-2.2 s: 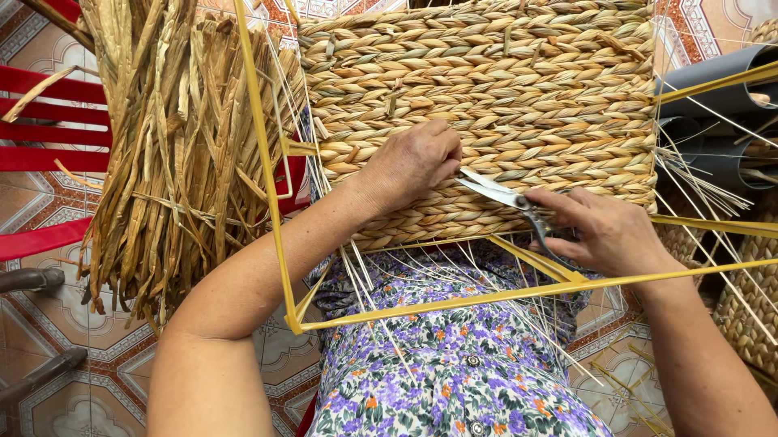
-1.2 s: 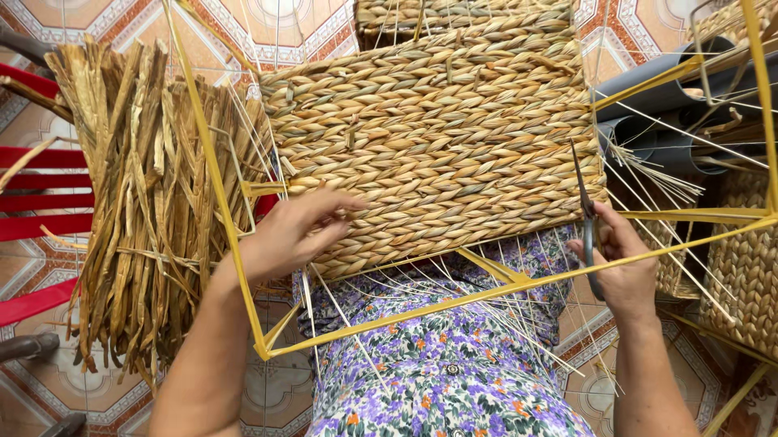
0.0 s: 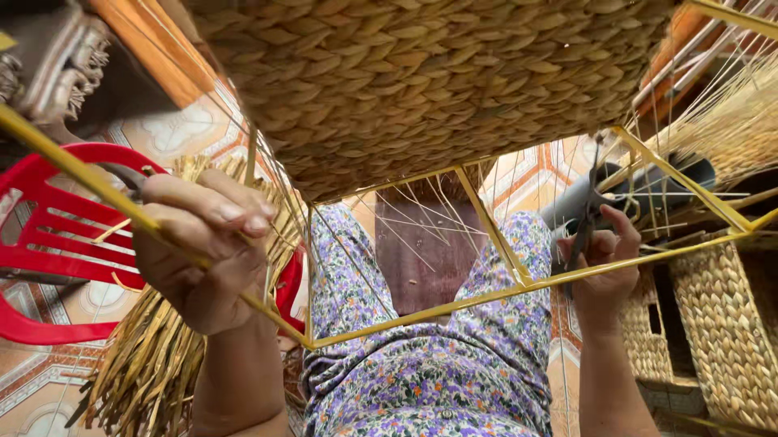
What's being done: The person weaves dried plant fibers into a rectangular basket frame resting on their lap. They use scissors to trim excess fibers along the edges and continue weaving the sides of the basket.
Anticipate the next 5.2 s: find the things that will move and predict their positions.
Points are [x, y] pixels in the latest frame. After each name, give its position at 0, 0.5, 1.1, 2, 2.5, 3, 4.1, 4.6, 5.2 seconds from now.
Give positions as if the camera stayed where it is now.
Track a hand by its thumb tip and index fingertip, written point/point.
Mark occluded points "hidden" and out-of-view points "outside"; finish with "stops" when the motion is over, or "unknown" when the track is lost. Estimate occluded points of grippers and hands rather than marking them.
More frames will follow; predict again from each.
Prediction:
yellow wire basket frame with woven base: [425, 103] [454, 62] [482, 75] [408, 157] [347, 136] [341, 142] [310, 180] [351, 204] [391, 204]
metal scissors with dark handles: [587, 212] [618, 188] [492, 163] [504, 277] [582, 232] [500, 119] [471, 117] stops
left hand: [252, 245]/[214, 250] [175, 250]/[110, 269] [230, 217]/[193, 195] [260, 199]/[250, 179] [201, 244]/[180, 230] [216, 276]/[191, 265] [343, 246]/[323, 256] [436, 254]/[420, 250] [488, 292]/[474, 243]
right hand: [569, 241]/[610, 217] [584, 175]/[637, 147] [510, 201]/[510, 152] [504, 301]/[505, 266] [566, 247]/[580, 231] [493, 144]/[508, 117] [452, 294]/[450, 258] [496, 290]/[508, 269] [399, 326]/[389, 300]

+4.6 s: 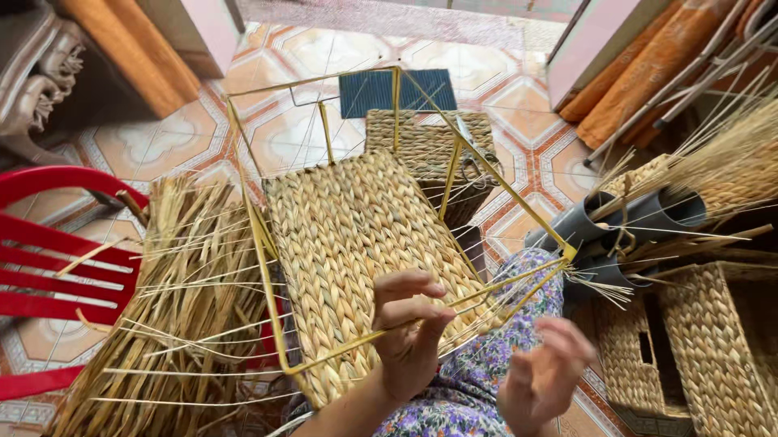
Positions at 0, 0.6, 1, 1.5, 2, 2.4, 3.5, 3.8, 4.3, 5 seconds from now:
yellow wire basket frame with woven base: [365, 255] [404, 250] [400, 255] [435, 254] [452, 284] [471, 269] [460, 244] [445, 226] [450, 232] [450, 229]
left hand: [455, 309]/[439, 307] [510, 350]/[494, 297] [529, 361]/[499, 279] [192, 419]/[162, 365] [258, 300]/[253, 258] [291, 302]/[273, 245] [291, 286]/[243, 239] [338, 268]/[318, 205] [336, 217]/[330, 187] [340, 258]/[332, 235]
right hand: [515, 342]/[527, 321] [412, 376]/[401, 350] [385, 395]/[367, 373] [534, 334]/[515, 311] [655, 320]/[631, 301] [629, 256]/[607, 248] [600, 242]/[592, 230] [473, 347]/[448, 323] [381, 247]/[369, 219] [371, 254]/[356, 238]

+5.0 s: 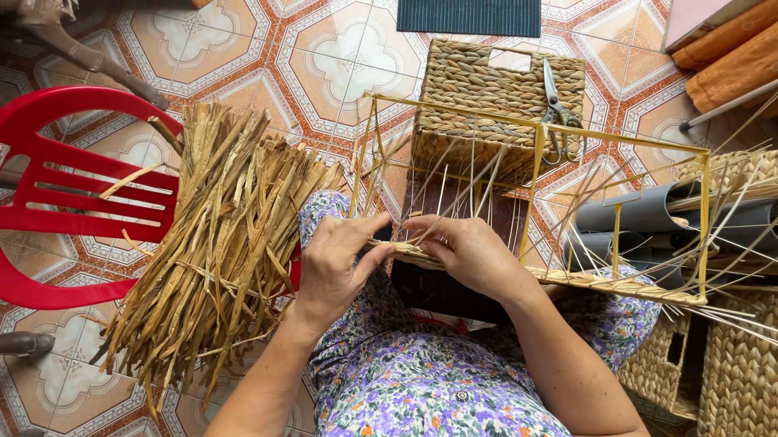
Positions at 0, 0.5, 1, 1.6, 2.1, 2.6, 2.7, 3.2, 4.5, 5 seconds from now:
left hand: [389, 249]/[384, 222] [391, 211]/[383, 217] [404, 188]/[392, 192] [406, 186]/[397, 186] [416, 232]/[406, 215] [416, 244]/[407, 242] [416, 244]/[408, 242] [419, 214]/[409, 220] [443, 246]/[447, 238] [444, 226]/[428, 222]
right hand: [421, 243]/[406, 221] [432, 238]/[413, 213] [418, 209]/[415, 175] [414, 196]/[418, 163] [420, 188]/[414, 191] [421, 216]/[421, 222] [421, 220]/[420, 226] [458, 218]/[458, 208] [458, 226]/[460, 231] [439, 195]/[447, 199]

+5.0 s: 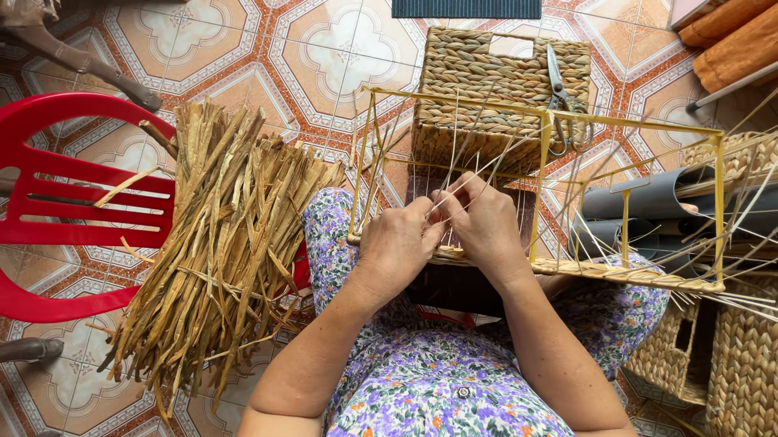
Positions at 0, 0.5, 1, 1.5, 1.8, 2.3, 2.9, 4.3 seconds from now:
left hand: [446, 222]/[429, 219] [447, 213]/[439, 205] [464, 242]/[448, 228] [467, 247]/[458, 243] [466, 234]/[454, 235] [469, 231]/[465, 225] [494, 315]/[476, 301] [493, 238]/[488, 238]
right hand: [440, 191]/[448, 195] [501, 253]/[501, 241] [471, 193]/[480, 202] [479, 190]/[481, 205] [511, 212]/[515, 209] [487, 193]/[513, 151] [494, 186]/[493, 183] [550, 281]/[551, 260]

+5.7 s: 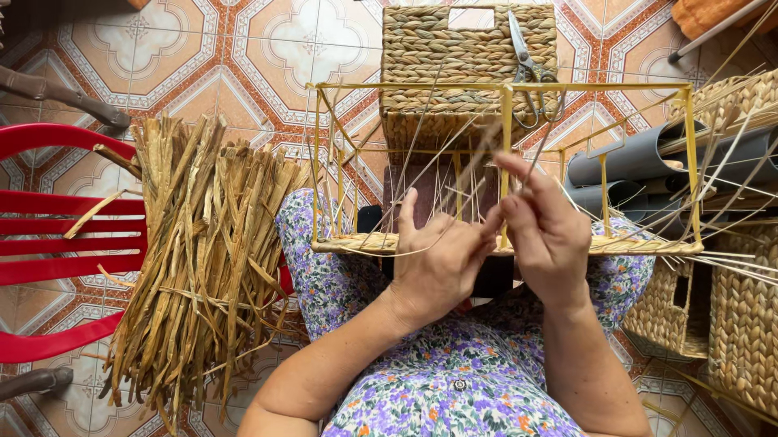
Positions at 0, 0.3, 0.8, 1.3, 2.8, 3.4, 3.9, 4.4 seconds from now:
left hand: [490, 244]/[484, 240] [489, 242]/[493, 236] [490, 196]/[489, 194] [485, 196]/[469, 140] [528, 254]/[520, 236] [517, 257]/[524, 253] [513, 263]/[520, 257] [521, 252]/[521, 229]
right hand: [510, 198]/[514, 157] [518, 223]/[514, 191] [523, 232]/[530, 209] [527, 154]/[522, 155] [535, 209]/[530, 204] [534, 283]/[530, 266] [535, 278]/[522, 266] [521, 176]/[514, 187]

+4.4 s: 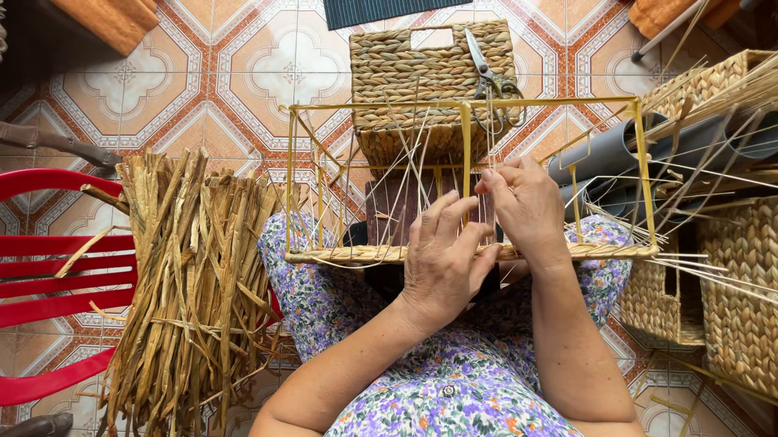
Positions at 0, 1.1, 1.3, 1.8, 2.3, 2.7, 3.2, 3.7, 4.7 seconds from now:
yellow wire basket frame with woven base: [469, 218] [464, 211] [463, 212] [460, 219] [458, 216] [458, 212] [456, 216] [442, 221] [449, 216]
left hand: [491, 248]/[486, 226] [487, 238]/[487, 225] [485, 241]/[487, 227] [515, 271]/[525, 256] [517, 255]/[520, 238] [519, 255]/[532, 232] [518, 254]/[521, 234] [545, 290]/[559, 271] [550, 255]/[542, 249]
right hand: [486, 173]/[482, 184] [507, 195]/[520, 145] [545, 208]/[545, 170] [526, 216]/[539, 180] [531, 146]/[541, 101] [646, 139]/[649, 127] [577, 219]/[550, 212] [544, 163]/[533, 156] [580, 228]/[569, 222]

